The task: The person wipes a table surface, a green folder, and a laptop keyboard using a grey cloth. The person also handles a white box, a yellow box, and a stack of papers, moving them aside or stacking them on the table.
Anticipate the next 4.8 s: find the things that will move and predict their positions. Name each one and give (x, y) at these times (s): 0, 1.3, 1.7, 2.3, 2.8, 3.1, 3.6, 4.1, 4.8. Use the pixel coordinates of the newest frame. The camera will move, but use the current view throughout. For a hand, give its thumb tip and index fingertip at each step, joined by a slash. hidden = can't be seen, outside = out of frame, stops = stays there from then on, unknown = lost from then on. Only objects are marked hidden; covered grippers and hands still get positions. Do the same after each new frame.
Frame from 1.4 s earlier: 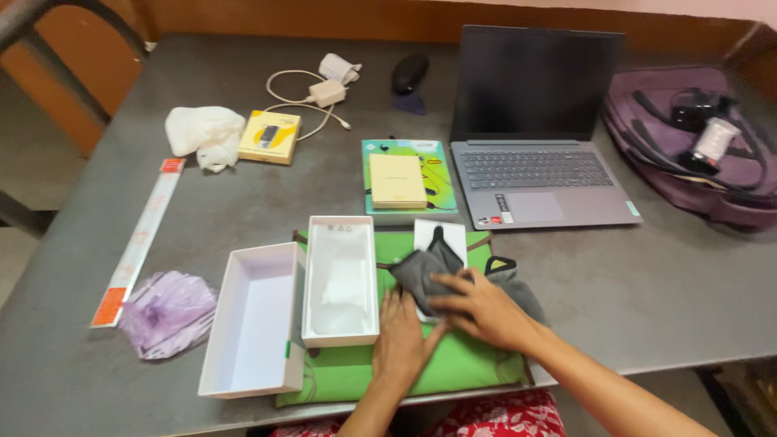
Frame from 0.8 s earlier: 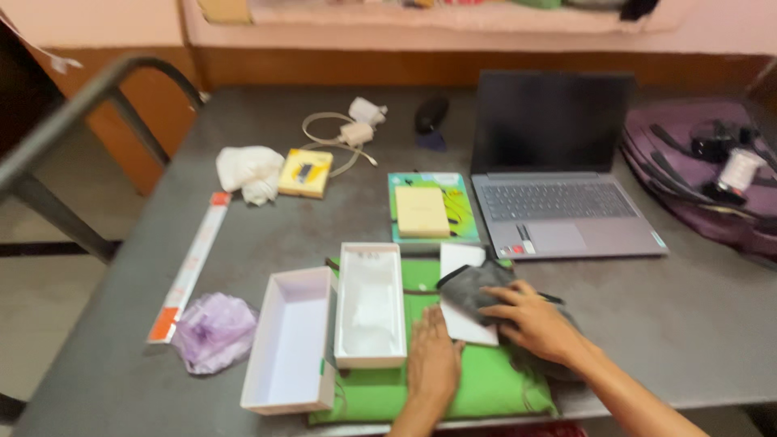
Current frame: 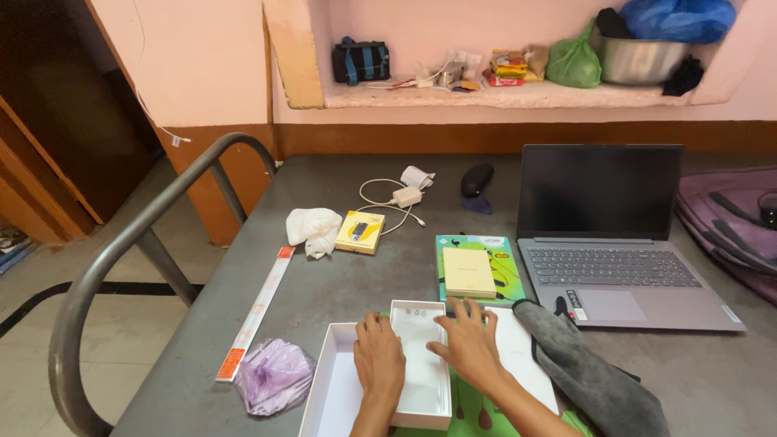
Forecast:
grey cloth: (589, 374) (589, 374) (614, 383) (643, 356) stops
flat white box: (522, 359) (522, 359) (522, 359) (517, 344) (568, 325) (594, 359) (576, 368) (605, 365) (574, 395)
translucent plastic sleeve: (420, 357) (479, 339) (454, 370) (444, 375) (472, 359) (472, 359) (488, 336) (480, 348) (474, 348)
left hand: (399, 340)/(386, 323) (455, 329)/(448, 315) (438, 350)/(449, 354) (435, 347)/(452, 356) (437, 332)/(463, 340) (459, 322)/(464, 333) (471, 299)/(471, 306) (445, 332)/(449, 319) (507, 348)/(505, 341)
right hand: (432, 348)/(436, 319) (536, 292)/(534, 295) (572, 352)/(563, 323) (486, 363)/(527, 327) (566, 317)/(545, 321) (581, 365)/(542, 339) (565, 389)/(531, 358) (603, 372)/(554, 341) (577, 395)/(543, 387)

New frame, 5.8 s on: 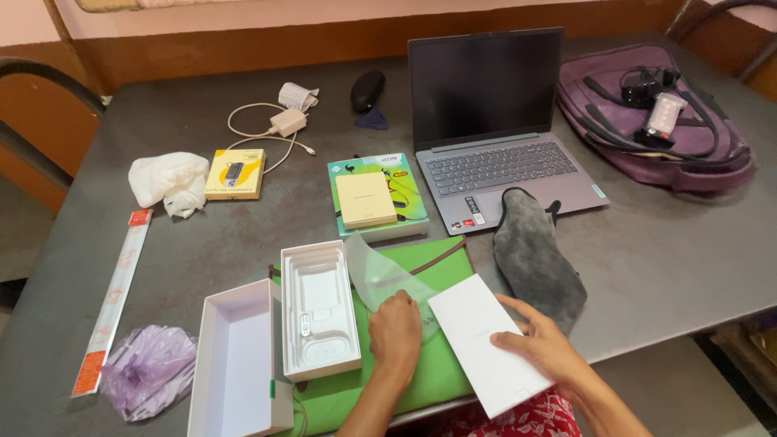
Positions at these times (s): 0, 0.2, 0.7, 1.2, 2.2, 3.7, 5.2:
flat white box: (489, 344) (480, 349) (479, 362) (483, 363) (474, 333) (451, 299) (445, 288)
translucent plastic sleeve: (387, 282) (386, 279) (386, 278) (392, 281) (403, 249) (419, 298) (437, 293)
left hand: (411, 304)/(405, 309) (413, 303)/(405, 307) (410, 319)/(411, 314) (416, 320)/(413, 319) (419, 341)/(419, 318) (436, 360)/(429, 331) (413, 330)/(393, 307)
right hand: (491, 338)/(496, 300) (487, 341)/(489, 308) (486, 355)/(477, 327) (491, 340)/(477, 328) (491, 312)/(481, 302) (477, 321)/(469, 320) (460, 349)/(444, 335)

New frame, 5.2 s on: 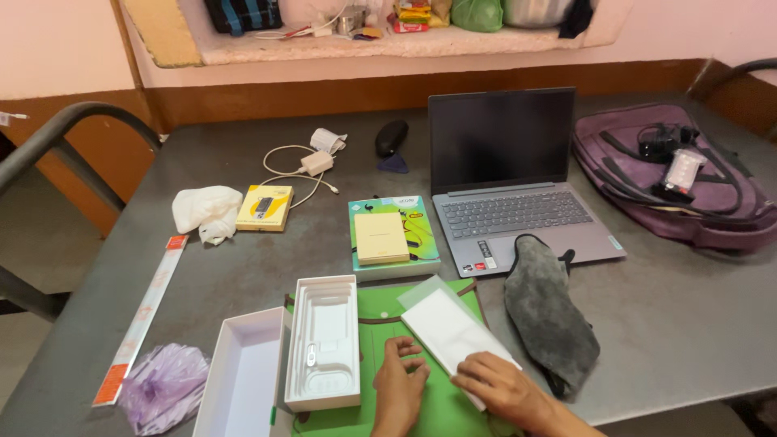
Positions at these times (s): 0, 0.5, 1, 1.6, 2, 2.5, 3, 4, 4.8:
grey cloth: (550, 313) (550, 313) (550, 313) (540, 278) (452, 348) (434, 329) (504, 286) (514, 299) (514, 299)
flat white box: (459, 341) (459, 341) (459, 341) (459, 341) (459, 341) (459, 341) (434, 322) (419, 315) (419, 315)
translucent plastic sleeve: (452, 333) (454, 333) (460, 335) (459, 325) (446, 312) (453, 356) (439, 321) (418, 312) (418, 312)
white box with moulded tray: (324, 344) (324, 344) (324, 344) (324, 344) (324, 344) (324, 344) (324, 344) (311, 330) (313, 333)
small metal SIM ejector pin: (311, 354) (311, 354) (311, 354) (311, 354) (311, 354) (311, 354) (311, 354) hidden (325, 304)
left hand: (426, 368)/(409, 343) (442, 365)/(432, 336) (474, 354)/(442, 318) (492, 389)/(491, 374) (490, 406)/(485, 394) (491, 403)/(485, 396) (449, 380)/(455, 368) (272, 327)/(266, 314) (275, 329)/(269, 316)
right hand: (471, 392)/(456, 375) (476, 402)/(467, 386) (515, 342)/(518, 328) (557, 284)/(556, 265) (488, 383)/(479, 352) (444, 342)/(451, 320) (505, 295)/(520, 279) (295, 352)/(300, 341) (326, 300)/(323, 303)

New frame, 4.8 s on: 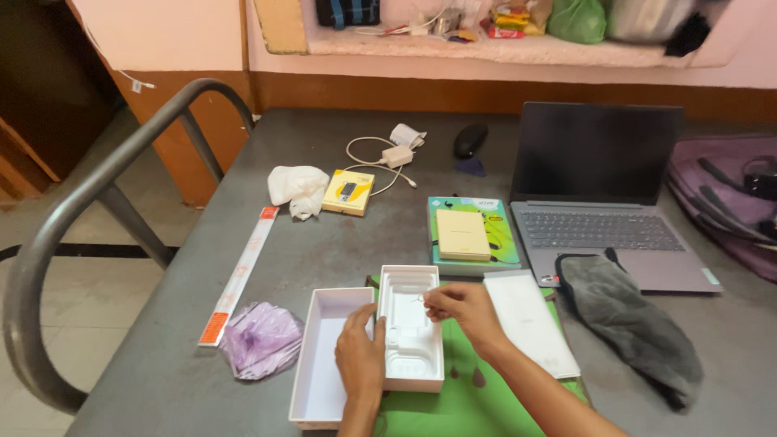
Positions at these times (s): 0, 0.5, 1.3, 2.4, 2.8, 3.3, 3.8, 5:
grey cloth: (629, 322) (629, 322) (629, 322) (629, 322) (629, 322) (629, 322) (629, 322) (600, 288)
small metal SIM ejector pin: (425, 300) (478, 317) (529, 346) (531, 343) (540, 328) (527, 321) (528, 325) (518, 312)
left hand: (380, 319)/(373, 306) (475, 321)/(468, 310) (536, 361)/(517, 332) (539, 363)/(519, 328) (542, 364)/(519, 330) (531, 323)/(528, 317) (531, 318)/(530, 312) (519, 316)/(496, 306)
right hand: (430, 296)/(425, 299) (500, 315)/(493, 320) (543, 343)/(537, 346) (542, 336)/(540, 340) (551, 327)/(547, 331) (547, 326)/(536, 316) (545, 328)/(542, 315) (615, 313)/(629, 278)

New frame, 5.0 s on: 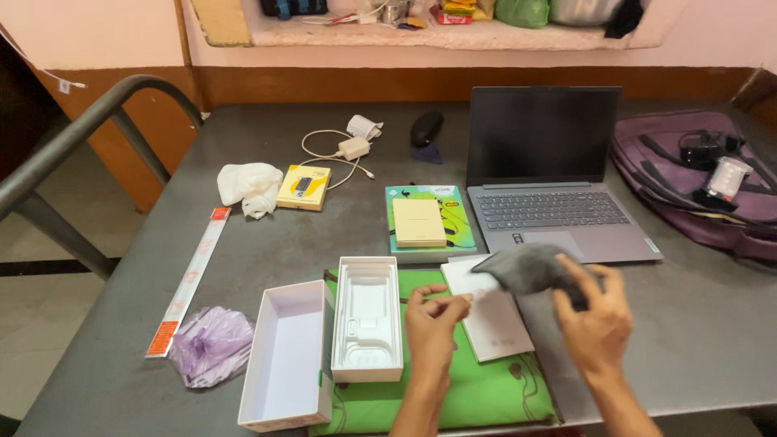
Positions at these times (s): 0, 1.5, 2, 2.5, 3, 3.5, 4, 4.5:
grey cloth: (540, 269) (562, 306) stops
white box with moulded tray: (367, 319) (374, 321) (399, 309) (398, 313) (432, 300) (412, 306) (430, 305) (393, 315)
small metal SIM ejector pin: (469, 299) (483, 320) stops
left hand: (464, 302)/(444, 293) (396, 306)/(393, 293) (359, 295)/(389, 284) (383, 302)/(389, 295) (383, 286)/(383, 292) (391, 302)/(374, 299) (391, 301)/(381, 294) (375, 312)/(360, 304)
right hand: (555, 292)/(566, 257) (404, 307)/(402, 321) (406, 337)/(418, 291) (392, 334)/(430, 278) (456, 306)/(418, 286) (457, 303)/(424, 298) (462, 297)/(431, 292) (394, 325)/(389, 316)

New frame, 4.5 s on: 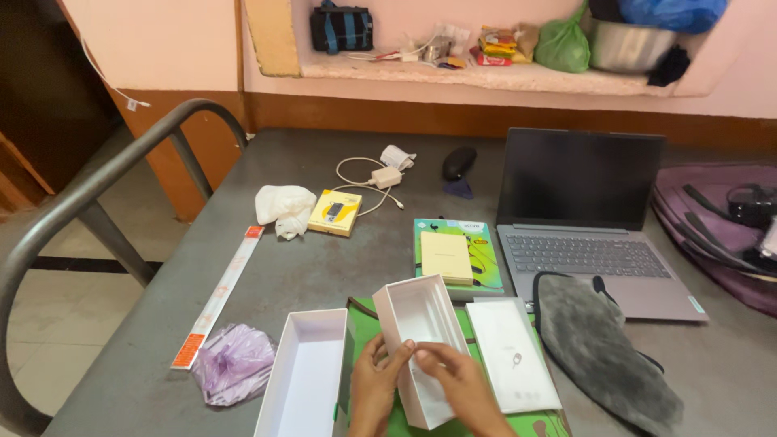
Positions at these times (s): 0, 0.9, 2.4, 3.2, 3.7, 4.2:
left hand: (405, 345)/(388, 334) (399, 355)/(387, 355) (400, 343)/(377, 309) stops
right hand: (425, 360)/(419, 349) (427, 376)/(427, 363) (514, 355)/(514, 344) (507, 363)/(516, 364) (498, 365)/(508, 368) (505, 365)/(508, 367)

